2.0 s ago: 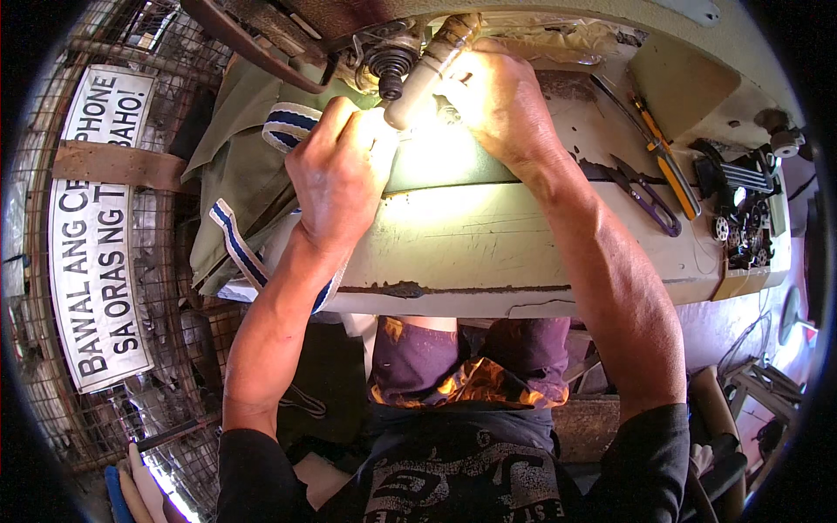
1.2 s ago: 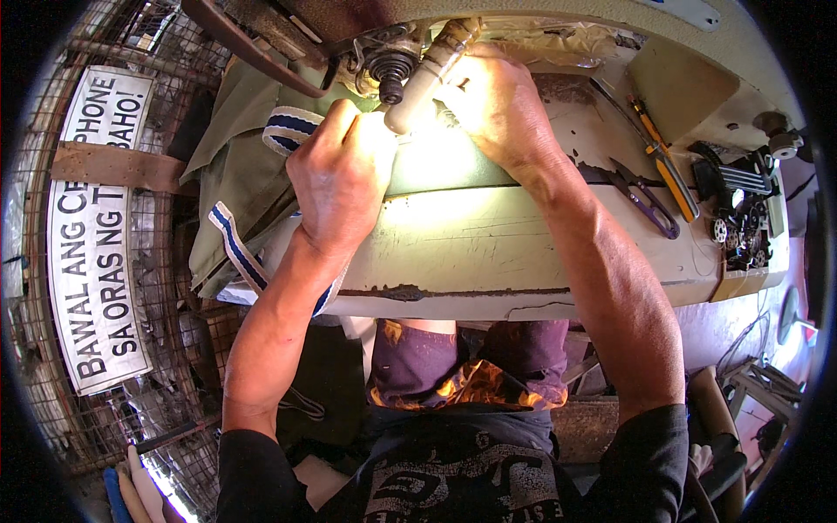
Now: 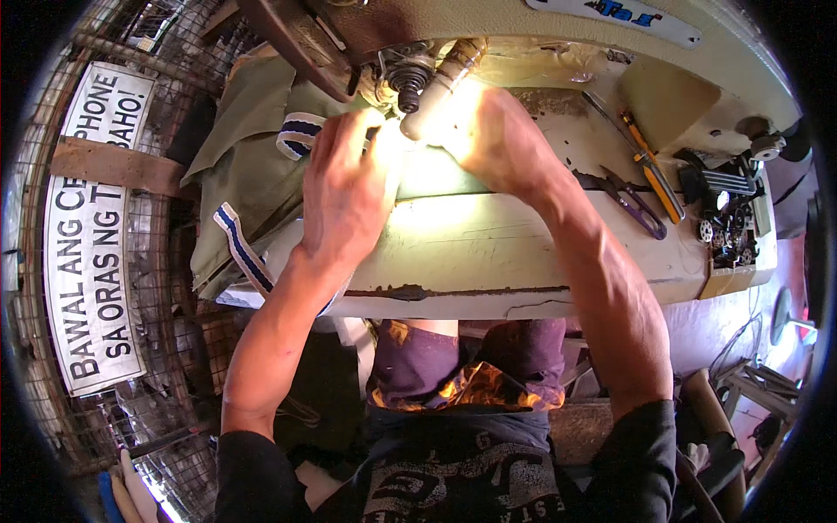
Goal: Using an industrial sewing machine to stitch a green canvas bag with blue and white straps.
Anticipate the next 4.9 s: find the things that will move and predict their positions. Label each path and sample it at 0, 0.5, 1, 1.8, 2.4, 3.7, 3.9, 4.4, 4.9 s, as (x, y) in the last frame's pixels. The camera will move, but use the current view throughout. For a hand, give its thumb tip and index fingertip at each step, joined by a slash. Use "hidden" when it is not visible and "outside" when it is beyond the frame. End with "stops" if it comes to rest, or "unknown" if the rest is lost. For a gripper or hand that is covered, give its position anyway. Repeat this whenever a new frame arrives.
left hand: (388, 154)/(388, 133) (430, 275)/(439, 263) (395, 128)/(395, 127) (401, 122)/(402, 131) (411, 126)/(411, 129) (418, 129)/(416, 125) (417, 132)/(415, 126) (402, 123)/(398, 131) (415, 134)/(410, 130)
right hand: (439, 137)/(444, 128) (475, 274)/(478, 270) unknown

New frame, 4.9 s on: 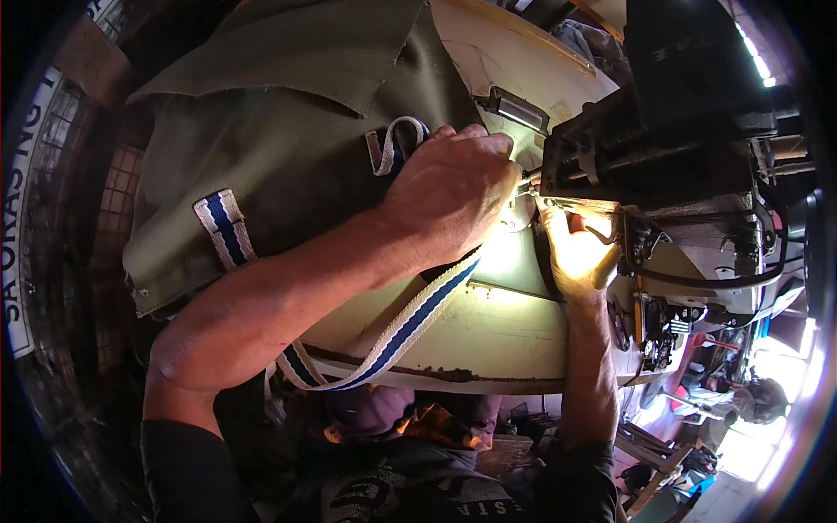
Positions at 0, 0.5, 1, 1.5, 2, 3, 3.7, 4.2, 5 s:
right hand: (540, 209)/(543, 207) (526, 207)/(527, 206) (517, 209)/(517, 204) (513, 211)/(515, 200) (523, 210)/(517, 203) (522, 209)/(526, 211) (530, 213)/(533, 210) stops

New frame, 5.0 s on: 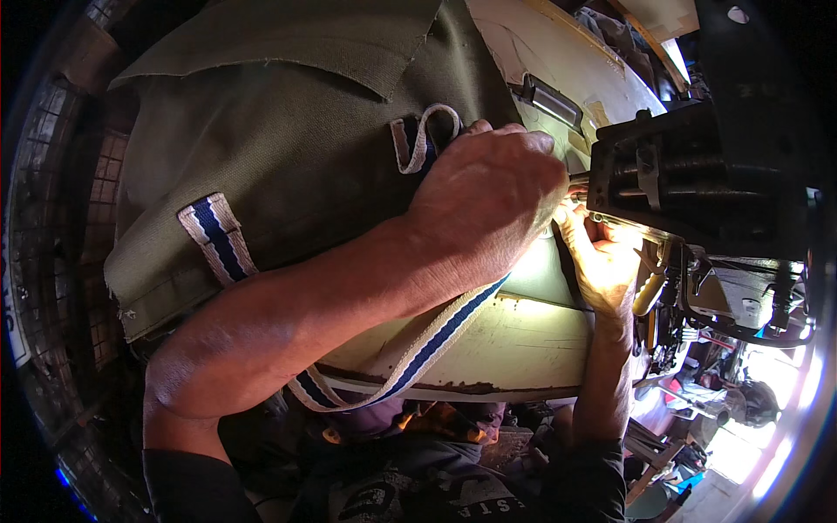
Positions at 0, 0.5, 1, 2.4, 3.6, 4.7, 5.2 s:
left hand: (529, 198)/(528, 190) (536, 199)/(535, 188) (530, 200)/(535, 191) (504, 186)/(525, 187) (512, 215)/(519, 202) (496, 222)/(521, 213) (506, 234)/(527, 225)
right hand: (557, 214)/(560, 209) (557, 214)/(559, 212) (553, 211)/(559, 207) (607, 224)/(608, 208) (550, 275)/(557, 283) (583, 218)/(581, 208) (579, 222)/(581, 203)

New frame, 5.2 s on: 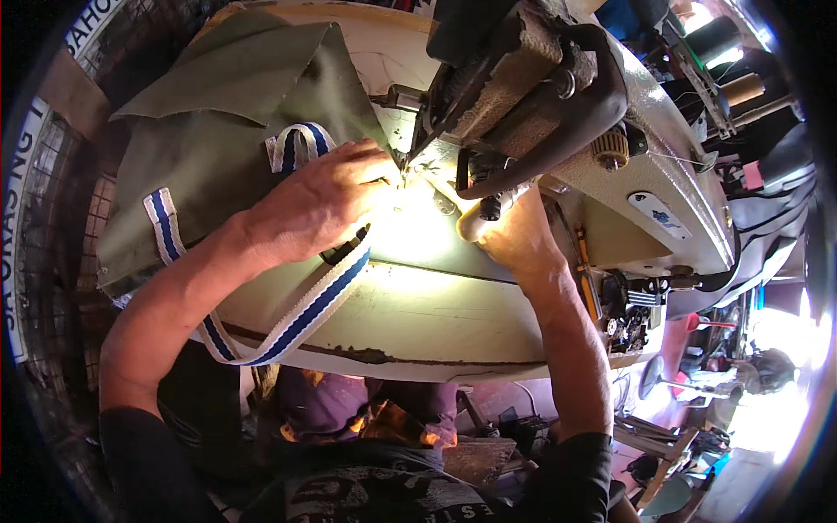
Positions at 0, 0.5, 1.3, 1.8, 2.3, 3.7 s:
green canvas bag with blue and white straps: (229, 154) (229, 154) (229, 154) (229, 154) (229, 154) (233, 184)
black sewing machine handwheel: (722, 275) (722, 275) (738, 220) (737, 226) (735, 236) (737, 258)
left hand: (379, 214)/(398, 204) (377, 207)/(385, 200) (369, 195)/(383, 187) (373, 191)/(392, 181) (375, 195)/(390, 181) (374, 188)/(376, 183)
right hand: (463, 198)/(460, 180) (462, 205)/(459, 184) (735, 210)/(731, 190) (732, 216)/(729, 196) (732, 236)/(731, 213) (400, 256)/(390, 214)

